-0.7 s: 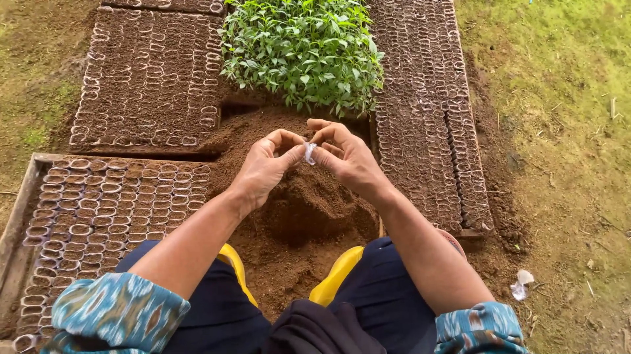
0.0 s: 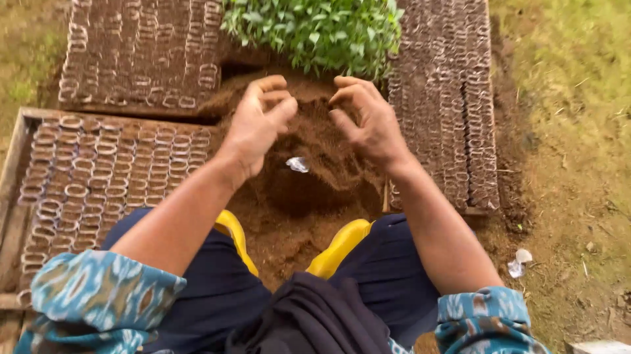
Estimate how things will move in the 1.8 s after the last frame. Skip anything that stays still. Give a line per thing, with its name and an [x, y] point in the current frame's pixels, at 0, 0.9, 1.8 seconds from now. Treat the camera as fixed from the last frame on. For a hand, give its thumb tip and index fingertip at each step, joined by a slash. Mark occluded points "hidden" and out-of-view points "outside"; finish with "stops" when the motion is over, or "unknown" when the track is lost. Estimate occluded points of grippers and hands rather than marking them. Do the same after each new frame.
small clear plastic seedling bag: [297, 164] [282, 189] [326, 144]
left hand: [295, 104]/[280, 81] [253, 83]/[232, 57] [320, 143]/[320, 136]
right hand: [332, 113]/[332, 103] [284, 194]/[286, 184] [325, 157]/[328, 158]

